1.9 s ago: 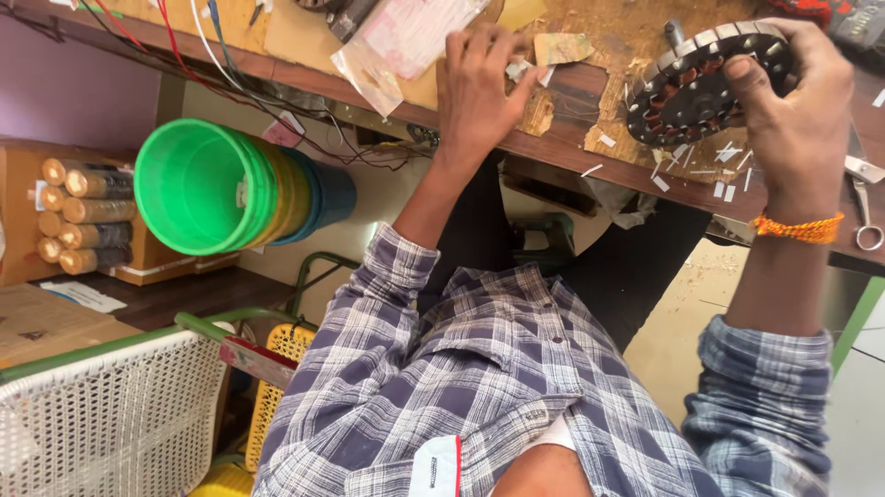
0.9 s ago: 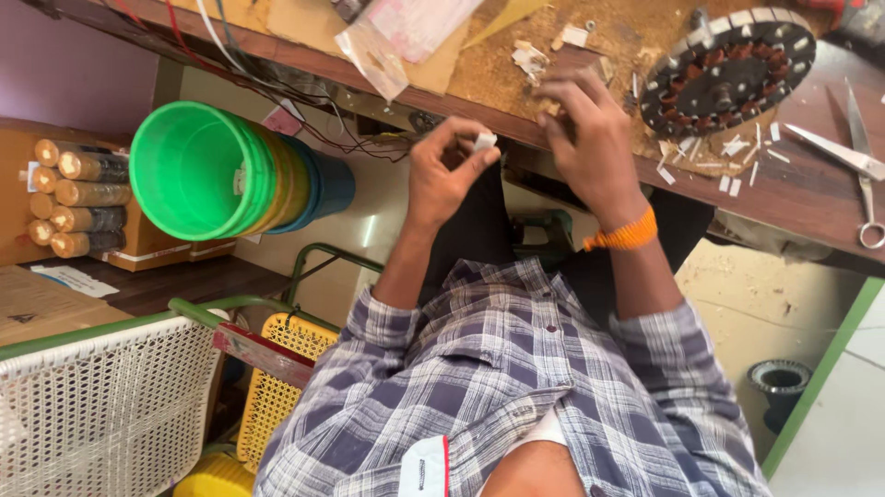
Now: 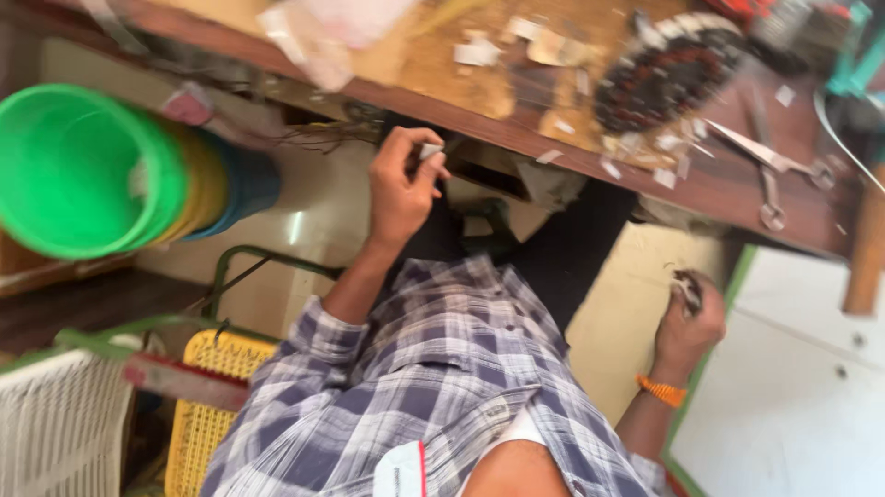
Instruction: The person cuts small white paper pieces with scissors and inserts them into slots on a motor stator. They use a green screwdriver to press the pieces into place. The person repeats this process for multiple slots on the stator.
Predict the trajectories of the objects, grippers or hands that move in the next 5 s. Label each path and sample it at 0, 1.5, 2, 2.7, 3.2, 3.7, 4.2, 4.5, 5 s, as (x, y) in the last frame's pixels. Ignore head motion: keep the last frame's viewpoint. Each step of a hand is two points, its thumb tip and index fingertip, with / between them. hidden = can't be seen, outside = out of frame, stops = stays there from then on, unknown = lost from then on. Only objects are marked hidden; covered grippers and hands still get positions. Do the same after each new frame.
steel scissors: (766, 159) (608, 241) (551, 252) (550, 250) (584, 251) (623, 220) (603, 222) (607, 209) (608, 205)
small white paper piece: (430, 150) (552, 197) (540, 207) (539, 208) (542, 209) (545, 244) (546, 247) (550, 236) hidden
left hand: (443, 152)/(441, 142) (543, 197)/(552, 183) (541, 196)/(542, 196) (543, 195)/(539, 200) (547, 198)/(557, 194) (546, 248)/(560, 193) (541, 248)/(564, 197) (546, 247)/(571, 216) (548, 224)/(548, 214)
right hand: (682, 287)/(691, 275) (553, 286)/(552, 258) (528, 318)/(510, 276) (531, 318)/(517, 283) (552, 311)/(540, 281) (556, 250)/(573, 220) (550, 254)/(560, 230) (553, 244)/(558, 224) (551, 229)/(562, 211)

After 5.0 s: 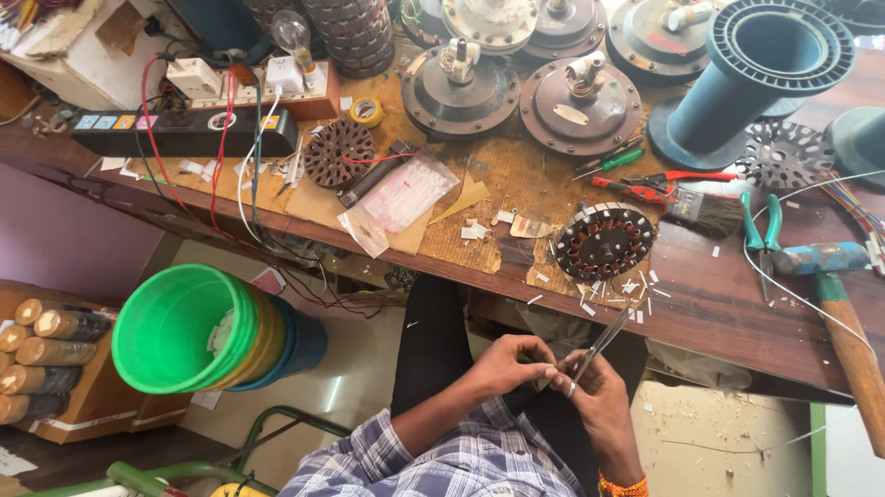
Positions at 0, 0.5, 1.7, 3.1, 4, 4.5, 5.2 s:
steel scissors: (595, 349) (591, 350) (547, 380) (587, 372) (547, 400) (546, 401) (556, 398)
left hand: (553, 372)/(553, 364) (541, 366)/(541, 363) (537, 333)/(541, 334) (536, 342)/(535, 333) (526, 336)/(529, 338) (531, 337)/(534, 339) (537, 337)/(537, 340)
right hand: (557, 377)/(566, 361) (544, 365)/(555, 355) (542, 454)/(524, 417) (562, 437)/(554, 398) (547, 480)/(542, 448) (546, 476)/(544, 454) (554, 469)/(555, 451)

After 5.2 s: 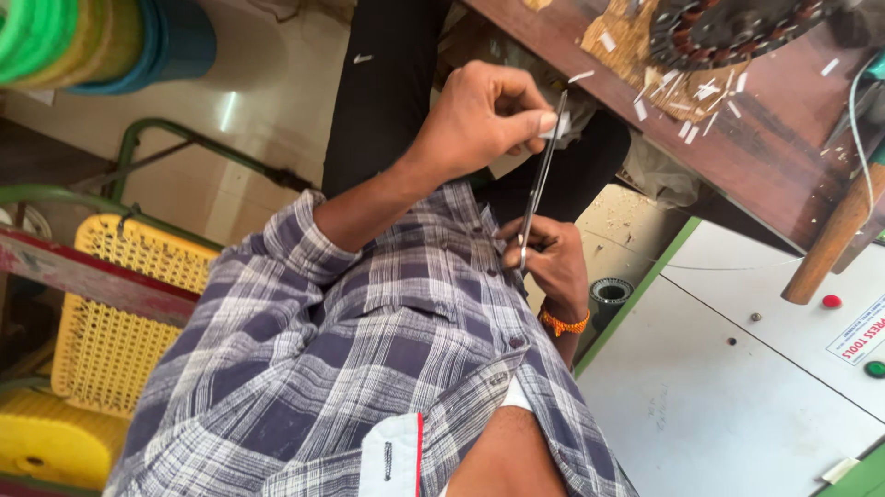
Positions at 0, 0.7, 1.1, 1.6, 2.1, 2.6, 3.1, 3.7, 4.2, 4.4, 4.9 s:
steel scissors: (536, 193) (809, 151) (844, 131) stops
small white paper piece: (556, 124) (539, 108) (537, 134) (536, 127) (551, 112) (537, 112) (560, 111) (555, 96) (558, 121) (560, 121) (555, 107)
left hand: (549, 115)/(545, 118) (533, 107)/(529, 103) (531, 133)/(529, 128) (526, 124)/(524, 121) (537, 106)/(536, 108) (536, 106)/(529, 106) (561, 119)/(556, 107) (547, 101)/(549, 93) (550, 119)/(547, 117) (553, 118)/(551, 116) (551, 112)/(550, 106)
right hand: (501, 257)/(504, 238) (770, 200)/(800, 186) (672, 164)/(689, 135) (545, 136)/(555, 121) (560, 127)/(577, 112) (546, 114)/(545, 97) (565, 117)/(566, 104) (561, 105)/(570, 90) (562, 128)/(572, 120) (565, 129)/(578, 118) (558, 113)/(553, 100)

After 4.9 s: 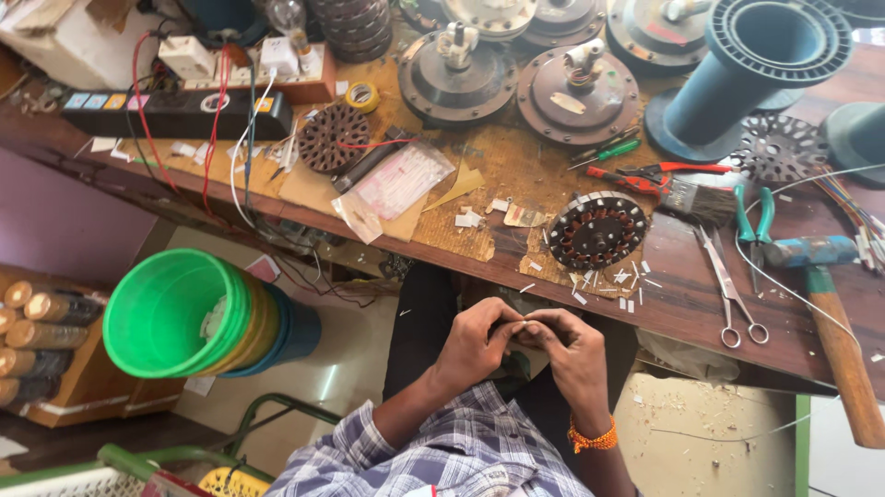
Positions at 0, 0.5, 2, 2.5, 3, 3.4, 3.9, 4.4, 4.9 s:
motor stator with copper windings and shaft: (596, 231) (596, 231) (596, 231) (610, 249) (618, 271) (622, 270) (627, 270) (619, 273) (627, 272)
small white paper piece: (526, 322) (518, 333) (540, 376) (637, 382) (643, 284) (632, 282) stops
left hand: (518, 325)/(516, 321) (514, 334)/(511, 331) (536, 363)/(537, 343) (602, 253)/(602, 222) (606, 285)/(629, 229) (603, 281)/(627, 257) (608, 277)/(632, 258) (619, 291)/(632, 261) (616, 286)/(625, 258)
right hand: (534, 325)/(529, 318) (522, 338)/(523, 330) (551, 370)/(549, 370) (637, 379)/(641, 375) (649, 286)/(658, 287) (641, 284)/(643, 279) (651, 286)/(648, 278) (639, 283)/(648, 283) (640, 286)/(638, 284)

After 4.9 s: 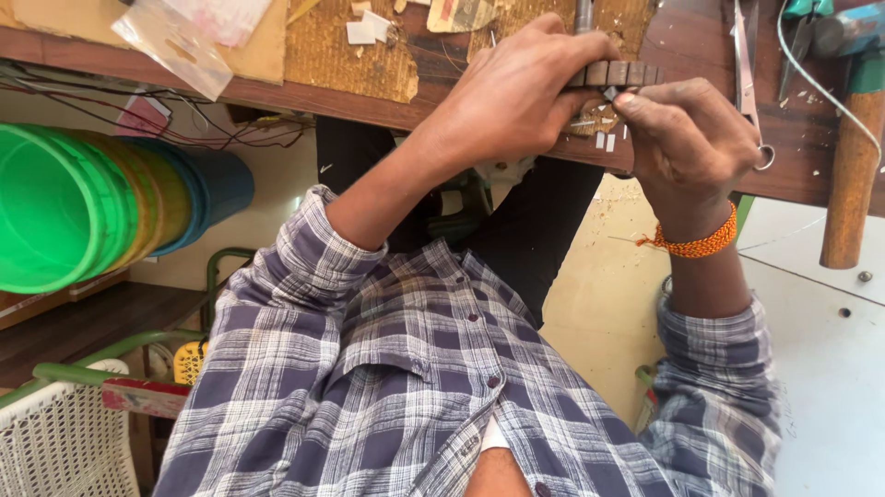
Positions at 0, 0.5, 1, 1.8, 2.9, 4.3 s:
motor stator with copper windings and shaft: (608, 76) (629, 69) (639, 69) (635, 67) (630, 77) (622, 41)
small white paper piece: (610, 94) (620, 87) (644, 85) (629, 84) (628, 91) (615, 59)
left hand: (589, 97)/(607, 49) (612, 100)/(613, 58) (622, 102)/(612, 69) (621, 99)/(622, 60) (606, 105)/(619, 57) (600, 75)/(598, 43)
right hand: (624, 97)/(623, 98) (640, 88)/(636, 88) (665, 76)/(673, 85) (656, 86)/(646, 80) (647, 93)/(638, 94) (629, 73)/(621, 64)

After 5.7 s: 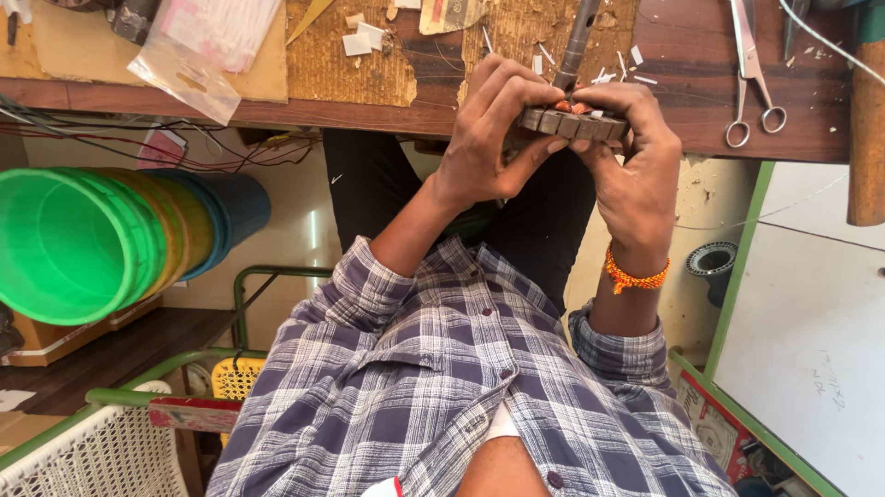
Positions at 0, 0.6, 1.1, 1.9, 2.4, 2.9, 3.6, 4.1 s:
motor stator with copper windings and shaft: (571, 121) (570, 123) (537, 109) (556, 79) (563, 63) (569, 94) (571, 99) (579, 101)
small white paper piece: (596, 115) (593, 109) (541, 99) hidden hidden hidden hidden hidden
green-handled screwdriver: hidden hidden hidden hidden outside outside (733, 143) (660, 174)
left hand: (565, 141)/(553, 97) (557, 143)/(569, 101) (517, 114)/(523, 84) (538, 100)/(543, 54) (555, 93)/(557, 38) (560, 122)/(577, 49) (572, 128)/(575, 78) (574, 124)/(592, 73)
right hand: (565, 130)/(582, 97) (582, 134)/(600, 59) (540, 111)/(564, 76) (568, 95)/(582, 61) unknown

